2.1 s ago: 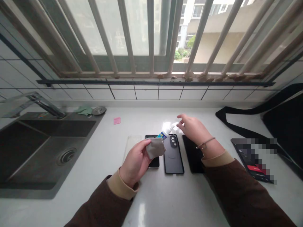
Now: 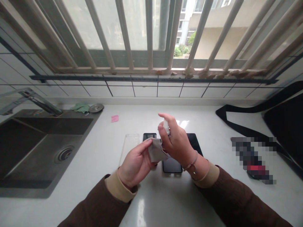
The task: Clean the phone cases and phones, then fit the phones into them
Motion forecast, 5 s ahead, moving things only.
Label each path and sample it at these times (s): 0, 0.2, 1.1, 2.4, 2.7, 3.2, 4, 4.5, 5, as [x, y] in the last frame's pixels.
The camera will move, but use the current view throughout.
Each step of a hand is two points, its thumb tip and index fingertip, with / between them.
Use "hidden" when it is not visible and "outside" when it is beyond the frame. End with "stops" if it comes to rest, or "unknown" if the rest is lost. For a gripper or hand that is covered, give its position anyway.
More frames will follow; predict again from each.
small white spray bottle with blue label: [166, 129] [170, 127] [170, 120] stops
grey cleaning cloth: [157, 151] [154, 145] [159, 148] [165, 140] [165, 140] [162, 146] [155, 141] [154, 138] [145, 159]
clear phone case: [130, 144] [130, 144] [130, 144] [130, 144] [131, 149] [148, 147] [158, 161] [155, 164] [145, 149]
left hand: [152, 139]/[161, 138] [150, 137]/[159, 136] [152, 140]/[165, 141] [128, 140]/[121, 141] [122, 138]/[121, 139] [153, 140]/[152, 145] [152, 138]/[156, 129] [153, 139]/[165, 136] [138, 130]/[146, 125]
right hand: [160, 128]/[157, 116] [169, 117]/[168, 111] [171, 119]/[172, 112] [168, 133]/[163, 135] [170, 134]/[165, 139] [166, 137]/[162, 142] [159, 151]/[150, 142] [161, 149]/[152, 145] [151, 165]/[143, 167]

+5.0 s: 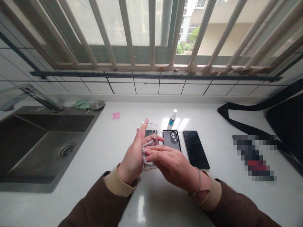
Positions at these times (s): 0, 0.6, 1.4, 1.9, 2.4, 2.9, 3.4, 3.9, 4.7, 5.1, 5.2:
grey cleaning cloth: [147, 155] [150, 165] [170, 133] [160, 146] [154, 158] [155, 156] [152, 153] [154, 164] [149, 160] [173, 129] [160, 136]
clear phone case: [150, 144] [152, 146] [156, 153] [159, 153] [153, 143] [155, 144] [154, 147] [155, 148] [149, 144] [159, 151] [160, 153]
left hand: [140, 127]/[148, 122] [142, 128]/[150, 123] [150, 131]/[156, 127] [153, 134]/[157, 126] [142, 130]/[144, 121] [142, 127]/[150, 123] [146, 130]/[155, 130] [144, 129]/[154, 131] [137, 127]/[148, 127] [148, 130]/[158, 130] [151, 132]/[161, 132]
right hand: [153, 161]/[145, 163] [153, 164]/[147, 169] [173, 130]/[168, 130] [161, 142]/[158, 143] [156, 152]/[155, 154] [157, 148]/[153, 148] [156, 157]/[150, 156] [158, 161]/[153, 167] [155, 161]/[145, 163] [174, 131]/[170, 127] [166, 141]/[159, 134]

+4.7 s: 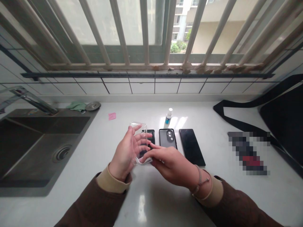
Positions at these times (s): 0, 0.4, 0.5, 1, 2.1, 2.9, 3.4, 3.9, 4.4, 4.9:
grey cleaning cloth: [144, 160] [168, 128] [155, 135] [153, 139] [170, 125] [159, 133] [153, 140] [148, 150] [146, 151] [147, 156]
clear phone case: [140, 143] [150, 150] [151, 152] [150, 151] [151, 171] [151, 150] [143, 144] [134, 141] [123, 136] [124, 139]
left hand: [133, 127]/[144, 126] [143, 130]/[154, 130] [146, 131]/[157, 131] [148, 133]/[155, 129] [156, 140]/[167, 153] [143, 129]/[154, 133] [130, 126]/[140, 127] [121, 125]/[131, 123] [118, 138]/[119, 125] [143, 143]/[109, 130]
right hand: [150, 160]/[140, 163] [169, 130]/[165, 126] [161, 140]/[154, 133] [157, 146]/[150, 142] [175, 127]/[169, 126] [164, 134]/[159, 130] [157, 139]/[151, 137] [150, 144]/[146, 146] [149, 147]/[144, 149] [148, 152]/[143, 157]

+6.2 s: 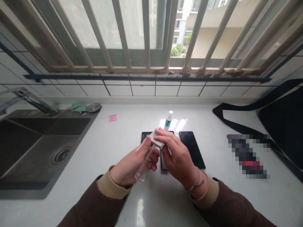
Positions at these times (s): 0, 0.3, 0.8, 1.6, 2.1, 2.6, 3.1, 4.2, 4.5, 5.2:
grey cleaning cloth: [157, 139] [151, 144] [153, 142] [143, 161] [153, 138] [137, 164] [160, 152] [143, 151] [151, 140] [146, 150]
clear phone case: [147, 161] [149, 158] [139, 139] [121, 139] [148, 164] [140, 154] [134, 156] [139, 157] [147, 161] [131, 144]
left hand: [150, 136]/[160, 144] [147, 136]/[149, 130] [132, 128]/[128, 129] [130, 138]/[108, 129] [144, 134]/[161, 139] [134, 132]/[147, 132] [134, 130]/[147, 131] [136, 130]/[149, 131] [144, 133]/[158, 139] [122, 127]/[129, 123]
right hand: [163, 146]/[152, 139] [157, 153]/[145, 144] [157, 147]/[150, 136] [146, 155]/[144, 161] [162, 144]/[154, 135] [148, 170]/[134, 166] [168, 149]/[160, 140] [154, 158]/[139, 151] [160, 148]/[149, 137] [150, 153]/[142, 147]

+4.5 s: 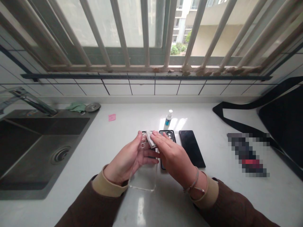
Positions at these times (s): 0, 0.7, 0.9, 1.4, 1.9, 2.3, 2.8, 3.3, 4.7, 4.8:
grey cleaning cloth: [151, 139] [145, 150] [143, 155] [137, 173] [136, 183] [138, 187] [140, 190] [141, 192] [138, 161] [136, 161]
clear phone case: [145, 162] [130, 144] [126, 145] [127, 142] [126, 145] [128, 146] [121, 144] stops
black-screen phone with silver edge: [148, 146] [148, 146] [148, 146] [148, 146] [148, 146] [148, 146] [147, 151] [143, 153] [139, 148] [139, 148]
left hand: [144, 132]/[158, 138] [121, 127]/[129, 123] [118, 124]/[124, 123] [134, 134]/[125, 122] [132, 137]/[123, 135] [135, 132]/[127, 128] [146, 134]/[143, 135] [134, 126]/[142, 134] [139, 131]/[150, 131] [138, 131]/[148, 129]
right hand: [160, 147]/[149, 136] [150, 152]/[141, 146] [148, 158]/[138, 153] [146, 177]/[133, 172] [144, 186]/[134, 183] [144, 189]/[136, 189] [145, 189]/[145, 192] [146, 191]/[146, 194] [145, 173]/[134, 164] [141, 180]/[133, 163]

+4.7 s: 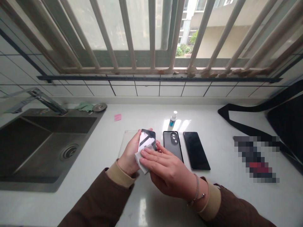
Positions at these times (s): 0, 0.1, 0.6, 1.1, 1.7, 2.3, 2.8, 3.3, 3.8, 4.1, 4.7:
grey cleaning cloth: [143, 160] [142, 160] [155, 138] [140, 162] [150, 144] [153, 140] [143, 158] [155, 137] [159, 140] [163, 137] [156, 145]
black-screen phone with silver edge: [146, 146] [146, 147] [153, 161] [146, 147] [150, 154] [150, 157] [143, 144] [151, 152] [149, 164] [146, 151] [145, 147]
left hand: [144, 131]/[154, 131] [142, 131]/[152, 129] [149, 131]/[161, 130] [138, 128]/[154, 133] [144, 129]/[159, 132] [148, 131]/[162, 132] [137, 129]/[147, 126] [149, 131]/[160, 131] [154, 136]/[168, 156] [145, 130]/[161, 142] [140, 127]/[153, 131]
right hand: [150, 172]/[139, 162] [146, 179]/[138, 161] [152, 156]/[153, 137] [144, 191]/[136, 163] [147, 168]/[146, 144] [152, 157]/[149, 139] [145, 184]/[140, 159] [155, 151]/[153, 136] [166, 142]/[157, 137] [168, 135]/[159, 132] [159, 145]/[153, 139]

